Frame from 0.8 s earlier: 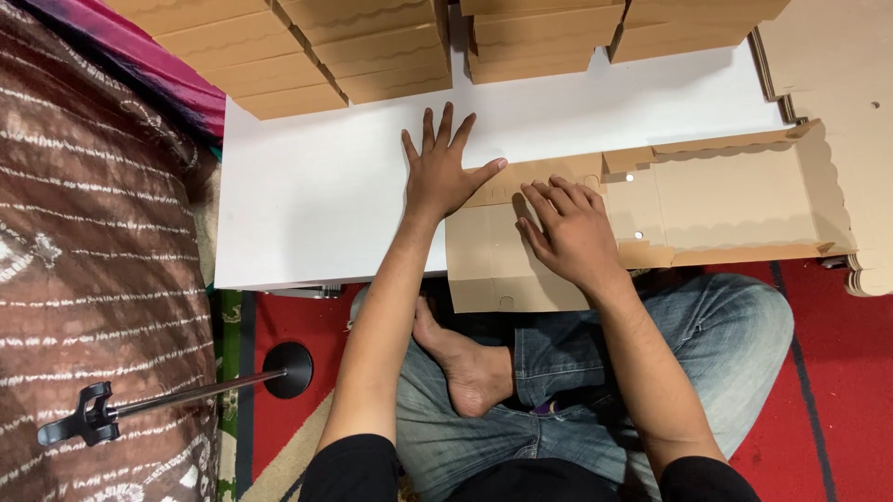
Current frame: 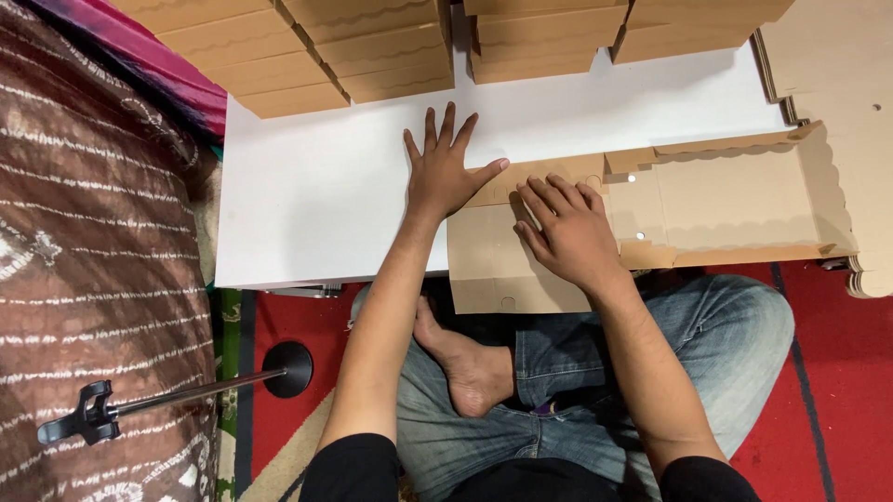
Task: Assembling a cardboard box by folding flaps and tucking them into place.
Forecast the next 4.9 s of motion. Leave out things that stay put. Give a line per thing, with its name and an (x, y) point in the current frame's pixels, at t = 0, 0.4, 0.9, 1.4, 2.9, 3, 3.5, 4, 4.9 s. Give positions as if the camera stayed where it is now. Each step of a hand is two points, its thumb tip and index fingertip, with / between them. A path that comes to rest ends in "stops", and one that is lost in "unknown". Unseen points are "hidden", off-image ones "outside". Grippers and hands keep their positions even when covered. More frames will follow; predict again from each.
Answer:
right hand: (521, 223)/(519, 190) (519, 219)/(533, 174) (515, 215)/(536, 167) (509, 217)/(519, 170) (488, 211)/(493, 161) (478, 213)/(479, 165) (533, 191)/(560, 143) (482, 208)/(489, 164) (519, 192)/(537, 151)

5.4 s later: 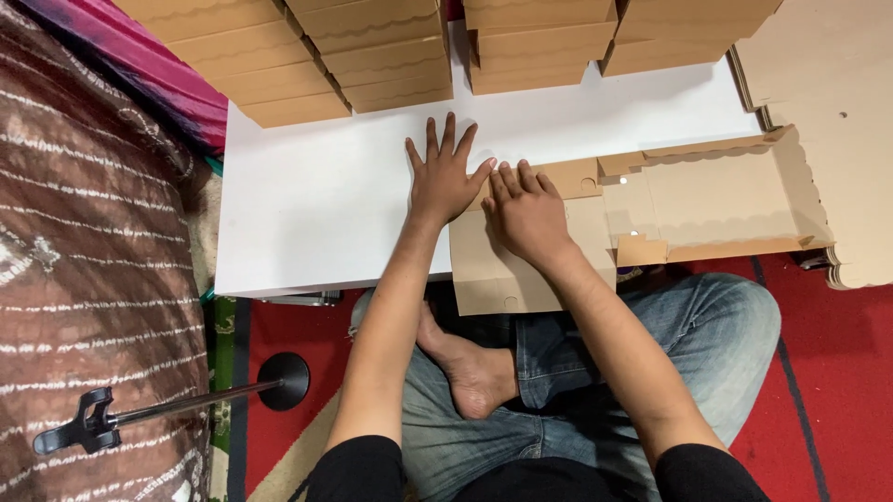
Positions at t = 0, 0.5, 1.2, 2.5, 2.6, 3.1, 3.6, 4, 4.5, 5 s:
right hand: (486, 200)/(492, 173) (546, 182)/(559, 159) (486, 199)/(488, 172) (498, 196)/(505, 168) (493, 198)/(496, 169) (495, 197)/(494, 173) (510, 185)/(511, 174) (515, 185)/(522, 176) stops

